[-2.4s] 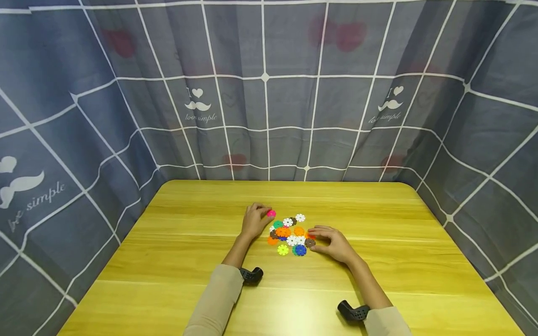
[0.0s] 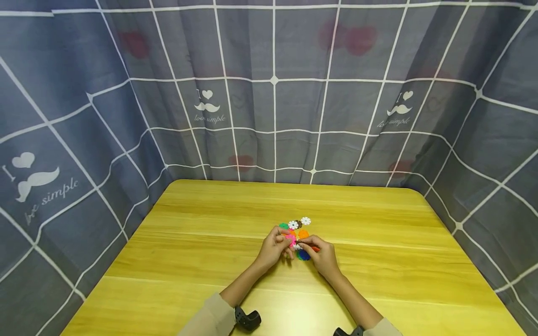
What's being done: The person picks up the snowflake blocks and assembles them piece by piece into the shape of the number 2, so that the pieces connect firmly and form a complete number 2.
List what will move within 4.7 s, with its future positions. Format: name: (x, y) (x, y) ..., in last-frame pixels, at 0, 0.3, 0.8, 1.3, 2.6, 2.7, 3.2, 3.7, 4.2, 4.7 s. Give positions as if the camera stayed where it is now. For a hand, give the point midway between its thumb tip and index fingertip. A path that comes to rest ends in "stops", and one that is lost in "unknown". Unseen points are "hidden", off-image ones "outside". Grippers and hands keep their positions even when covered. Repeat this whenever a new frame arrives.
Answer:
pink snowflake block: (291, 240) (289, 242) (289, 244) (289, 241) (288, 252) (287, 251) (282, 249) stops
brown snowflake block: (300, 243) (299, 244) (298, 245) (297, 240) (293, 246) (292, 245) (288, 242) stops
right hand: (299, 247) (298, 250) (297, 252) (299, 242) (302, 239) (306, 235) (302, 234) (302, 236) (301, 237) (296, 242)

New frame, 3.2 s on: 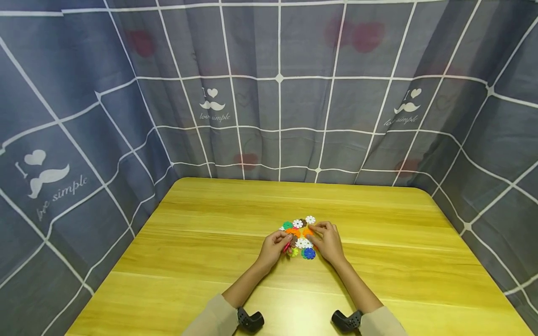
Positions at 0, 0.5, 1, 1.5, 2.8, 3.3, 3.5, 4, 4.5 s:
orange snowflake block: (308, 231) (308, 233) (307, 232) (301, 236) (299, 241) (298, 241) (298, 237) (297, 239) (295, 242)
right hand: (306, 232) (306, 235) (305, 236) (300, 241) stops

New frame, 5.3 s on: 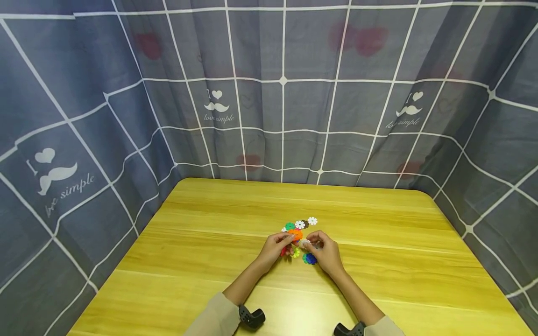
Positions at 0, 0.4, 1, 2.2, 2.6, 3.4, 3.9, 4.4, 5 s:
white snowflake block: (304, 243) (305, 240) (303, 241) (299, 240) (295, 238) (294, 238) (297, 240) (295, 237) (293, 237)
blue snowflake block: (311, 259) (311, 259) (311, 259) (311, 259) (311, 259) (311, 254) (297, 261) (294, 261) (290, 263)
right hand: (303, 244) (306, 238) (305, 240) (302, 239) (302, 247) (308, 257) (310, 246) (293, 262) (288, 266)

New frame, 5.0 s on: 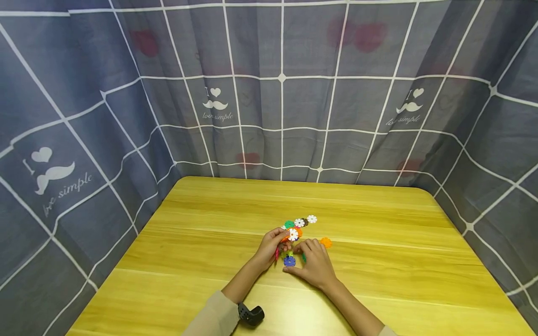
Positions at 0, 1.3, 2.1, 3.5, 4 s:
pink snowflake block: (277, 256) (273, 259) (272, 258) (281, 262) (277, 268)
brown snowflake block: (282, 248) (278, 252) (277, 251) (277, 254) (276, 260)
orange snowflake block: (286, 240) (283, 244) (283, 245) (279, 244) (280, 251)
white snowflake block: (293, 235) (291, 238) (291, 241) (283, 236) (288, 245)
blue snowflake block: (289, 261) (301, 242) (298, 244) (292, 237) (295, 241)
green snowflake block: (303, 258) (303, 258) (303, 258) (305, 254) (307, 243)
left hand: (288, 235) (288, 239) (288, 242) (287, 233) (293, 245)
right hand: (288, 265) (303, 245) (300, 249) (303, 255) (309, 244)

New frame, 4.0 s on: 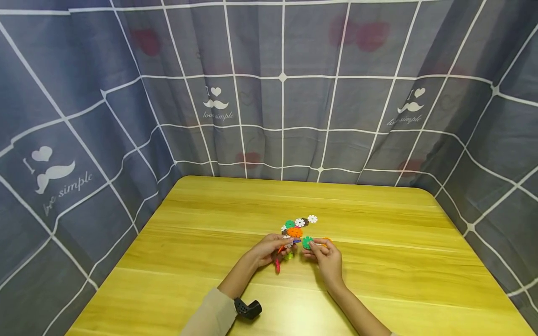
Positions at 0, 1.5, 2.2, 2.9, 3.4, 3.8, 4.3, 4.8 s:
pink snowflake block: (277, 268) (278, 273) (277, 273) (276, 273) (272, 276) (269, 277) (276, 278) (276, 280)
brown snowflake block: (277, 260) (274, 265) (272, 265) (271, 266) (268, 267) (265, 268) (271, 270) (270, 272)
orange snowflake block: (280, 251) (278, 255) (274, 255) (273, 256) (271, 256) (268, 258) (272, 260) (271, 263)
white snowflake block: (288, 245) (284, 249) (279, 247) (278, 248) (276, 250) (274, 251) stops
blue snowflake block: (296, 241) (290, 244) (284, 243) (284, 243) (282, 245) (280, 246) stops
green snowflake block: (308, 243) (297, 241) (292, 237) (290, 239) (290, 242) (289, 244) stops
yellow snowflake block: (289, 256) hidden (290, 254) (299, 241) (297, 243) (293, 245) (294, 239) (296, 241)
right hand: (309, 244) (301, 240) (287, 256) (301, 244) (298, 247) (296, 250) (298, 244) (302, 243)

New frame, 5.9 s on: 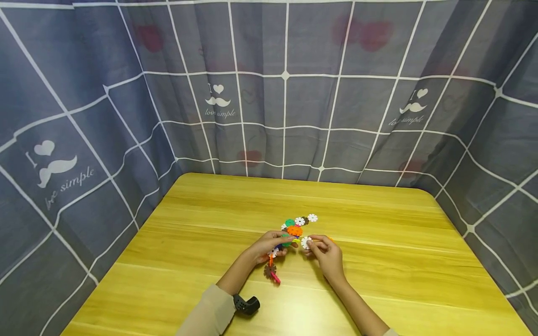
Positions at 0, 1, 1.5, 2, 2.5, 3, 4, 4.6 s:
pink snowflake block: (276, 279) (276, 282) (280, 281) (283, 284) (282, 282) (283, 285) stops
brown snowflake block: (270, 272) (270, 274) (274, 274) (276, 277) (275, 275) (275, 278) stops
orange snowflake block: (272, 262) (272, 264) (274, 264) (276, 266) (274, 266) (275, 268) (271, 274) (272, 272)
white snowflake block: (274, 254) (276, 256) (276, 255) (277, 257) (274, 255) (276, 257) (269, 264) (269, 263)
blue snowflake block: (280, 247) hidden hidden (282, 250) (281, 250) (281, 251) (273, 254) (271, 254)
yellow snowflake block: (297, 242) (297, 245) (297, 242) (299, 241) (297, 242) (297, 244) (285, 243) (281, 242)
white snowflake block: (306, 243) (303, 245) (303, 241) (304, 242) (308, 239) (303, 242) (293, 240) (290, 237)
right hand: (307, 242) (304, 244) (305, 241) (307, 242) (309, 240) (305, 241) (313, 239) (326, 245)

